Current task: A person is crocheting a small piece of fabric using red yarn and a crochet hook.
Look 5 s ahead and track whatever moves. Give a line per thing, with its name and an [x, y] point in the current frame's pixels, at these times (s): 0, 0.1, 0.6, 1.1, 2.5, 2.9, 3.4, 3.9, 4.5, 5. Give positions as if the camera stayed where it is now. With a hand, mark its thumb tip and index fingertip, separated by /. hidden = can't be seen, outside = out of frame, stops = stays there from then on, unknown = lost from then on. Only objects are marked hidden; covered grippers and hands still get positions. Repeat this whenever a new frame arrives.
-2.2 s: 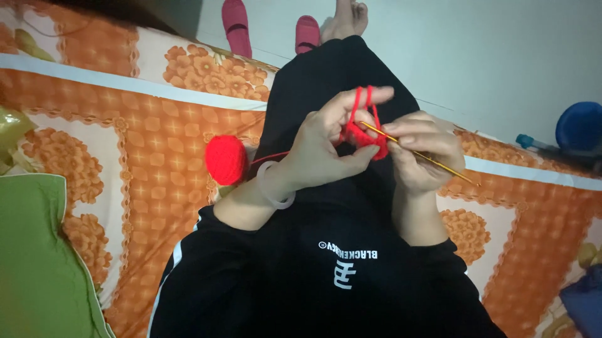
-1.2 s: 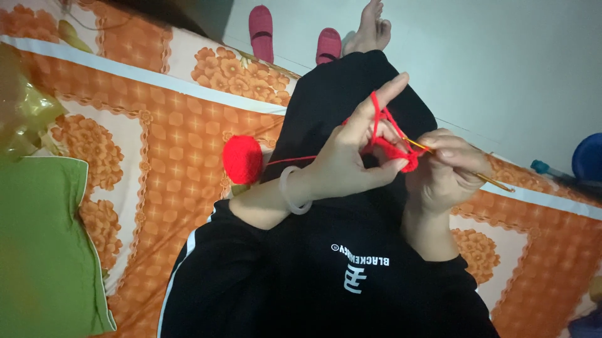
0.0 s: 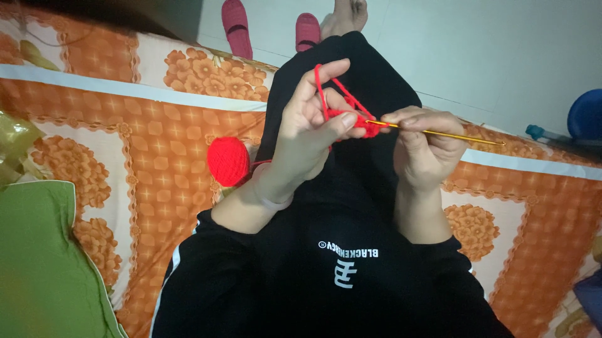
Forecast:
gold crochet hook: [435, 133] [435, 135] [439, 143] [432, 161] [413, 168] [427, 136] [428, 142] [416, 165] [390, 154] [385, 154]
red crocheted piece: [359, 122] [359, 122] [360, 123] [356, 121] [354, 119] [356, 118] [356, 116] [349, 121] [356, 111] [342, 114]
left hand: [354, 115]/[346, 64] [355, 115]/[346, 66] [355, 117]/[344, 66] [358, 121]/[333, 71] [352, 120]/[336, 76] [348, 110]/[339, 68] [350, 113]/[338, 71] [355, 125]/[341, 88] [348, 110]/[322, 53] [353, 116]/[315, 83]
right hand: [404, 129]/[406, 123] [402, 130]/[403, 127] [405, 130]/[402, 128] [397, 134]/[393, 138] [386, 148]/[379, 141] [401, 129]/[400, 125] [396, 126]/[395, 124] [389, 141]/[380, 137] [382, 143]/[371, 136] [370, 129]/[368, 124]

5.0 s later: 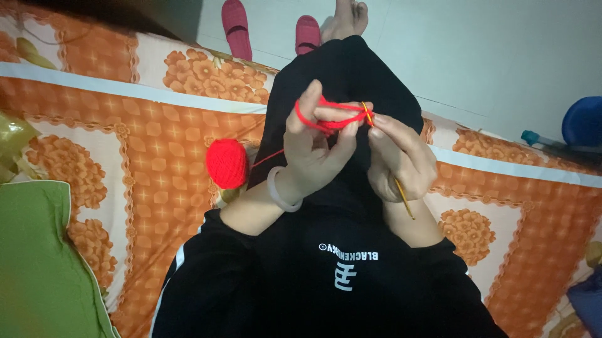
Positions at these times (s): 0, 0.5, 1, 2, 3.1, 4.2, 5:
gold crochet hook: [388, 161] [417, 157] [411, 133] [418, 146] [414, 129] [437, 127] [435, 144]
red crocheted piece: [346, 120] [350, 120] [359, 122] [359, 130] [357, 117] [376, 133] [371, 153]
left hand: [356, 121]/[320, 89] [349, 116]/[318, 73] [359, 117]/[331, 61] [365, 132]/[357, 88] [361, 124]/[338, 70] [353, 122]/[370, 102] [343, 133]/[356, 116]
right hand: [373, 135]/[371, 130] [396, 140]/[391, 138] [394, 135]/[392, 125] [398, 132]/[397, 131] [395, 128]/[394, 119] [418, 128]/[419, 128] [401, 141]/[398, 141]

